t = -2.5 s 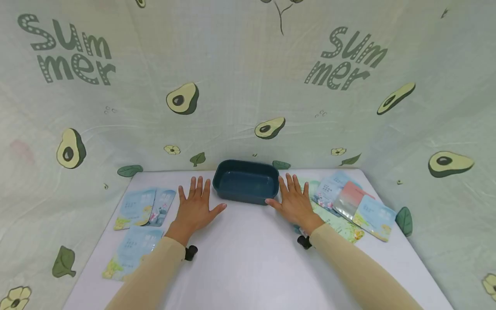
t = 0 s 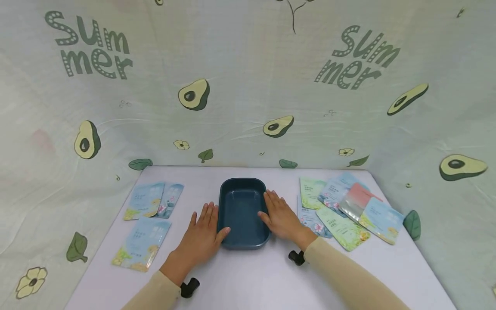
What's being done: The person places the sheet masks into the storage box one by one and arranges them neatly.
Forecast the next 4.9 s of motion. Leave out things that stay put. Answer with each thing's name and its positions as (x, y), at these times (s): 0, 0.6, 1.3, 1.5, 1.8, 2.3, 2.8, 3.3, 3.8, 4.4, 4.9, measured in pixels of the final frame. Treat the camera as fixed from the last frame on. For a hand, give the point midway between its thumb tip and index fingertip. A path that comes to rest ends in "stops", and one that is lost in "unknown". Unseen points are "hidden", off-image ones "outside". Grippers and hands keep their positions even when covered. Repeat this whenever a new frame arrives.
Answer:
green sheet mask packet: (314, 193) (314, 193) (314, 193) (314, 193) (314, 193) (313, 189) (302, 194) (294, 197) stops
right hand: (263, 205) (264, 207) (263, 207) (263, 208) (264, 209) (301, 205) (288, 217) (290, 216) (298, 195) stops

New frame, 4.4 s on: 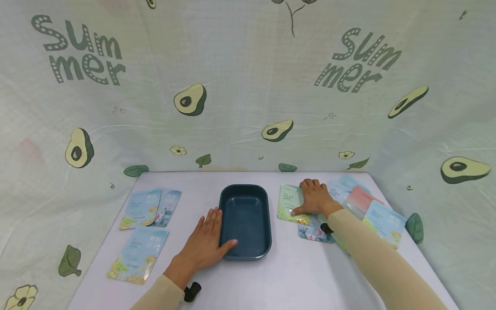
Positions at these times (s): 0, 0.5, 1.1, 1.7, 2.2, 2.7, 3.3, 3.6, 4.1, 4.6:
green sheet mask packet: (294, 203) (293, 203) (292, 197) (291, 199) (291, 194) (283, 186) (249, 203) (240, 207) (240, 213) (239, 213)
right hand: (298, 201) (296, 200) (298, 192) (298, 195) (299, 189) (290, 180) (256, 196) (247, 200) (247, 209) (245, 211)

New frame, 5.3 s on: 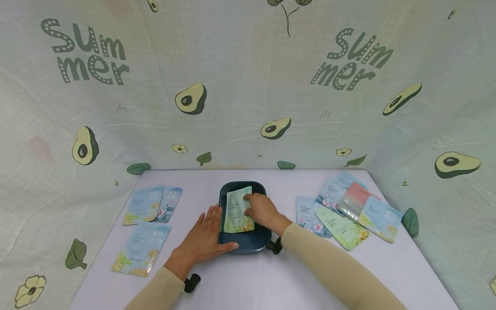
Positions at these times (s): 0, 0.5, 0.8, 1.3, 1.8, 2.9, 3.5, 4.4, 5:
blue floral sheet mask packet: (334, 193) (334, 193) (334, 193) (334, 192) (320, 196) (299, 207) (299, 205) (300, 203) (298, 199)
right hand: (244, 207) (251, 199) (279, 195) (320, 203) (306, 208) (306, 201) (307, 200) (307, 197) (305, 192)

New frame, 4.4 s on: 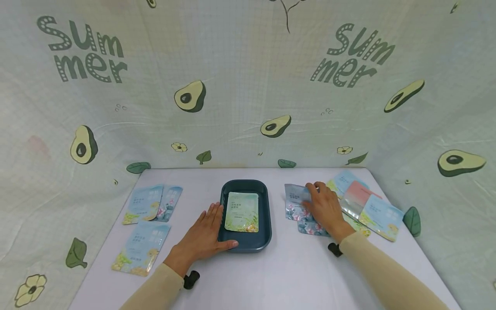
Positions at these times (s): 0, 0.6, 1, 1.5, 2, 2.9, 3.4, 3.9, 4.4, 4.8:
blue floral sheet mask packet: (300, 202) (298, 198) (295, 197) (292, 191) (276, 183) (243, 205) (242, 207) (243, 209) stops
blue floral sheet mask packet: (312, 224) (312, 224) (312, 224) (312, 224) (312, 224) (312, 224) (312, 224) (312, 224) (312, 224) (307, 212)
right hand: (308, 196) (305, 191) (303, 187) (301, 181) (283, 173) (246, 194) (248, 196) (249, 193) (276, 197) (309, 218)

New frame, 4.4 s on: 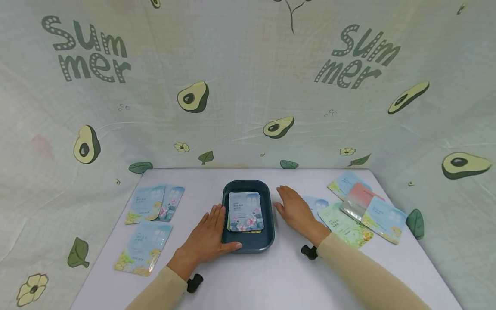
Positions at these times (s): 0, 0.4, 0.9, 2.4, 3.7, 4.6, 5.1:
blue floral sheet mask packet: (317, 209) (313, 215) (313, 216) (294, 208) (293, 210) (289, 208) (293, 205)
right hand: (279, 198) (312, 219) (314, 233) (300, 203) (298, 208) (297, 202) (301, 201)

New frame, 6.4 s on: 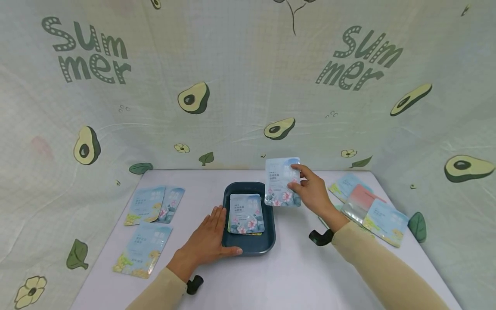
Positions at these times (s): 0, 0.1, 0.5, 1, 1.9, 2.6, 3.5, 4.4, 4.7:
blue floral sheet mask packet: (283, 182) (276, 184) (254, 204) (245, 208) (246, 210) stops
green sheet mask packet: (350, 224) (350, 224) (350, 224) (350, 224) (350, 224) (350, 224) (332, 218) (297, 207) (293, 207)
right hand: (293, 178) (286, 179) (260, 195) (250, 200) (252, 201) (292, 202) (321, 226) (305, 223) (299, 225)

